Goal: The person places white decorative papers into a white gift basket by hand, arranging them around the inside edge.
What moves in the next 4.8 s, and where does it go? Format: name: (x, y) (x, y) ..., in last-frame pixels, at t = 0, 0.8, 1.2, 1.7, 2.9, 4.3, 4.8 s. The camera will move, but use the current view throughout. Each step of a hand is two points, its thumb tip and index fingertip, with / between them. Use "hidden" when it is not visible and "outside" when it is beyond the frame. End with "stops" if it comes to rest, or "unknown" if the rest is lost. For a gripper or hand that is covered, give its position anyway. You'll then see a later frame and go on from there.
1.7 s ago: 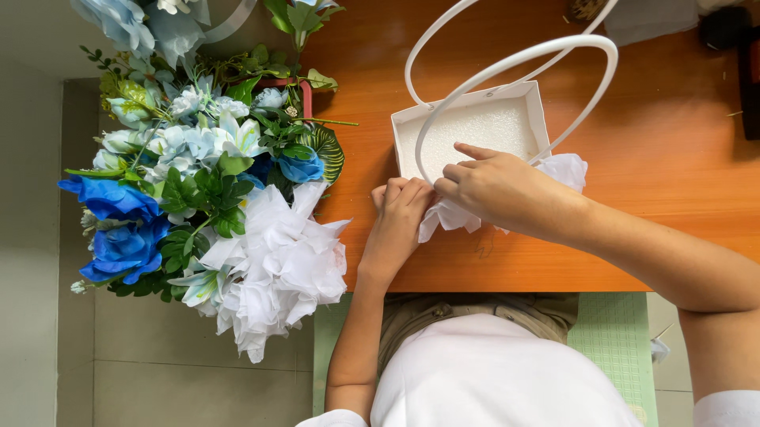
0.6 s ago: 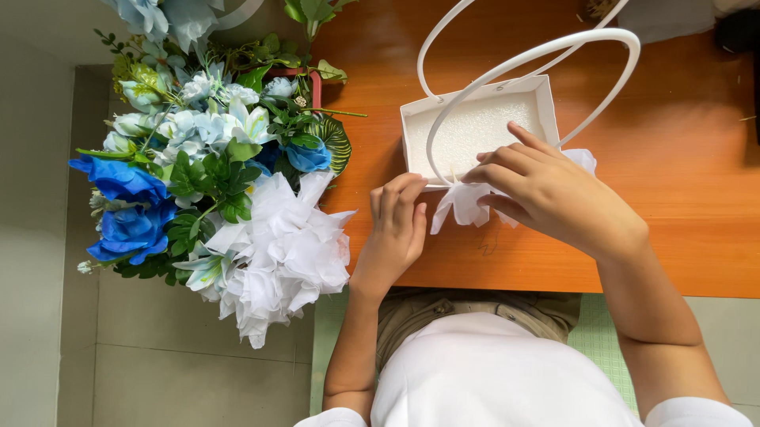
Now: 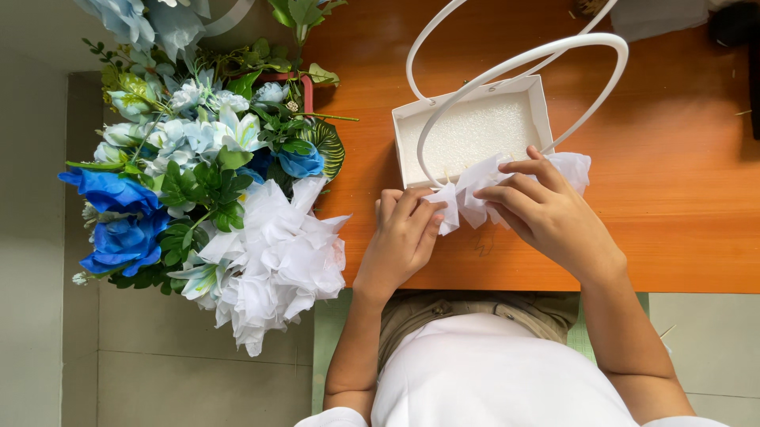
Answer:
white paper ruffle on a stick: (445, 208) (446, 207) (445, 204) (460, 215) (459, 215) (475, 200) (472, 211)
left hand: (438, 218)/(441, 210) (434, 216)/(447, 195) (434, 215)/(447, 194) (444, 221)/(471, 197) (405, 218)/(388, 207) (492, 217)/(479, 157) (443, 204)/(480, 162)
right hand: (494, 201)/(484, 194) (470, 231)/(471, 205) (483, 204)/(489, 199) (477, 209)/(484, 197) (712, 132)/(696, 113) (560, 180)/(544, 170) (552, 180)/(538, 170)

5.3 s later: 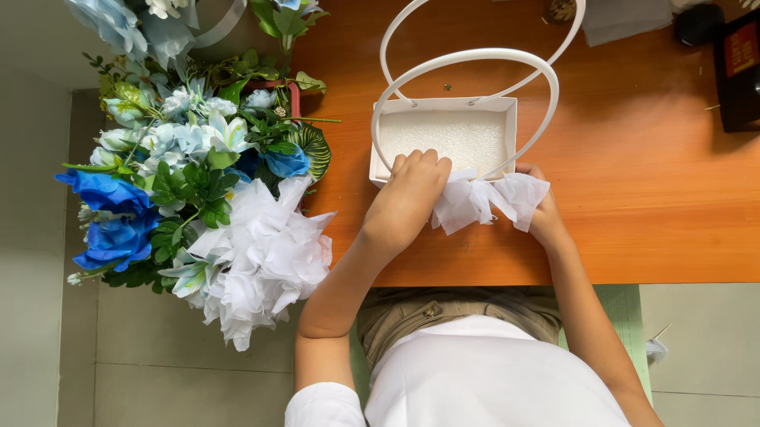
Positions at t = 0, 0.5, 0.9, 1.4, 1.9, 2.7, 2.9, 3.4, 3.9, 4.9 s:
white paper ruffle on a stick: (450, 208) (448, 207) hidden hidden hidden hidden (456, 236) (452, 217) (454, 214) (457, 208)
left hand: (411, 199)/(434, 187) (434, 191)/(444, 186) (442, 197)/(459, 202) (452, 201)/(467, 207) (457, 205)/(470, 211) (467, 208)/(487, 208) (457, 204)/(477, 209) (445, 212)/(466, 189) (447, 218)/(466, 218) (451, 223)/(455, 221)
right hand: (505, 193)/(508, 171) (491, 206)/(507, 169) (490, 193)/(507, 161) (488, 186)/(505, 161) (491, 182)/(507, 164) (493, 182)/(508, 166) (495, 181)/(509, 165) (489, 180)/(506, 164) (487, 190)/(507, 176) (491, 218)/(479, 209)

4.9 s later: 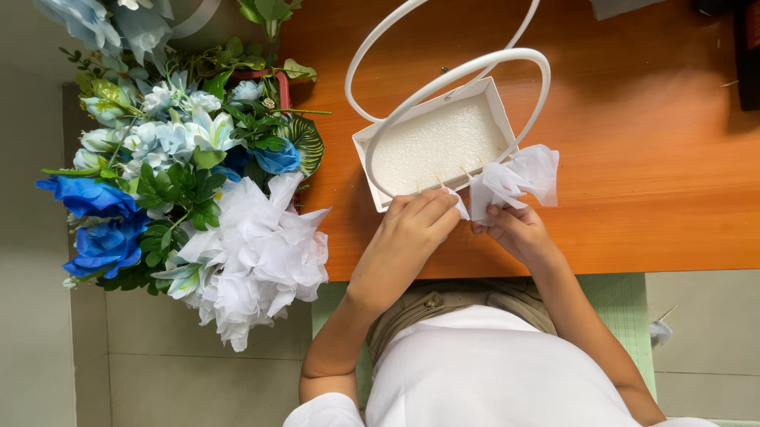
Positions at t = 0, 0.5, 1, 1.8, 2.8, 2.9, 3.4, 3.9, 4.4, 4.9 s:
white paper ruffle on a stick: (455, 204) (421, 224) stops
left hand: (448, 221)/(452, 219) (458, 262)/(471, 255) (468, 234)/(484, 196) (440, 261)/(453, 240) (335, 268)/(342, 246) (347, 270)/(353, 246) (395, 256)/(392, 243) (397, 250)/(390, 253) (396, 249)/(387, 245) (298, 303)/(309, 273)
right hand: (493, 209)/(479, 200) (505, 247)/(492, 266) (557, 201)/(549, 193) (546, 199)/(538, 197) (506, 222)/(505, 223) (486, 237)/(485, 239) (375, 295)/(376, 294) (313, 246)/(290, 230) (320, 255)/(290, 236) (440, 271)/(415, 255)

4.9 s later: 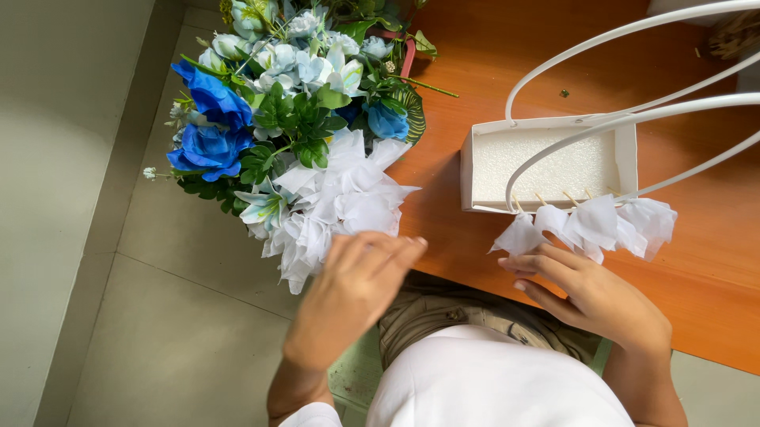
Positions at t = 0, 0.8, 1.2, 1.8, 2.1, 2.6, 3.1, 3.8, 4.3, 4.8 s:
white paper ruffle on a stick: (303, 181) (306, 181) (301, 171) (532, 236) (581, 259) (633, 327) (657, 338) (604, 305) (599, 294) (594, 309)
left hand: (397, 270)/(421, 244) (283, 164)/(287, 168) (262, 150)/(277, 141) (478, 201)/(480, 196) (533, 234)/(549, 231) (552, 253)/(599, 235) (587, 284)/(592, 283) (539, 267)/(563, 267) (540, 254)/(551, 253) (550, 283)/(560, 281)
right hand: (527, 287)/(506, 262) (547, 264)/(539, 254) (548, 268)/(542, 255) (604, 285)/(589, 278) (615, 269)/(614, 241) (618, 293)/(594, 284) (628, 320)/(607, 305) (614, 319)/(639, 240) (627, 290)/(683, 261) (572, 310)/(585, 264)

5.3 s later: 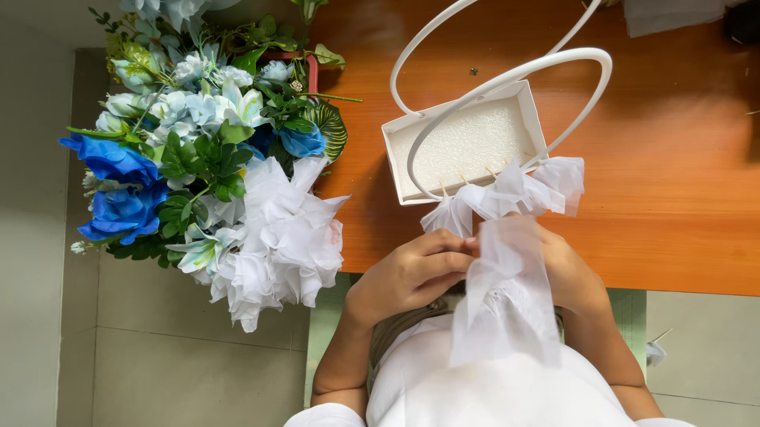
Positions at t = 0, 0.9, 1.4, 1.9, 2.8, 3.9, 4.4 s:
white gift basket with handles: (464, 142) (464, 142) (452, 143) (460, 146) (469, 128) (477, 129) (479, 129)
white paper ruffle on a stick: (505, 297) (401, 292) (338, 253) (359, 259) (399, 235) (403, 217) (403, 207)
left hand: (465, 269)/(475, 272) (396, 269)/(414, 269) (356, 241)/(358, 238) (358, 234)/(356, 226) (389, 219)/(392, 205) (375, 208)/(387, 191) (376, 205)/(394, 189)
right hand: (497, 269)/(480, 244) (514, 260)/(505, 241) (534, 181)/(533, 146) (543, 191)/(531, 171) (438, 209)/(425, 183) (464, 225)/(449, 214) (464, 225)/(451, 214)

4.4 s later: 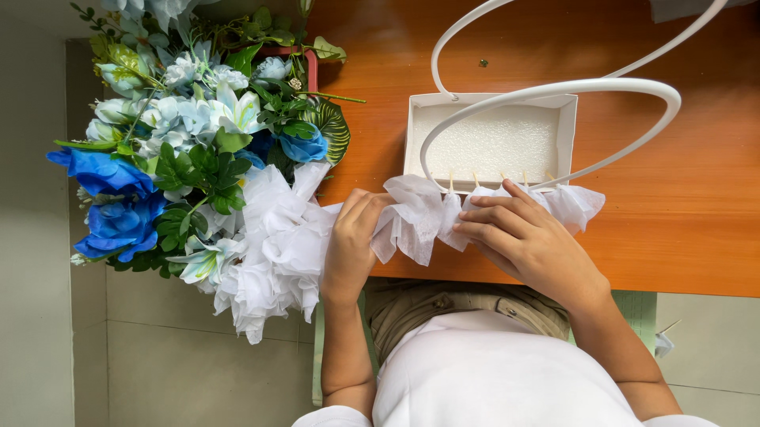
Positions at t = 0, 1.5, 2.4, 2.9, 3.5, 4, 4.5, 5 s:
white paper ruffle on a stick: (408, 218) (424, 219) (427, 204) (430, 211) (439, 204) (434, 205) (437, 207) (440, 207)
left hand: (380, 216)/(398, 200) (384, 213)/(406, 206) (409, 199)/(416, 180) (419, 213)/(423, 197) (421, 204)/(430, 194) (414, 207)/(422, 195) (422, 211)/(423, 200) (415, 201)/(425, 193)
right hand: (473, 238)/(459, 226) (473, 237)/(463, 228) (470, 235)/(458, 224) (465, 232)/(456, 223) (475, 215)/(469, 194) (664, 203)/(652, 180) (550, 102)/(531, 88) (551, 102)/(532, 89)

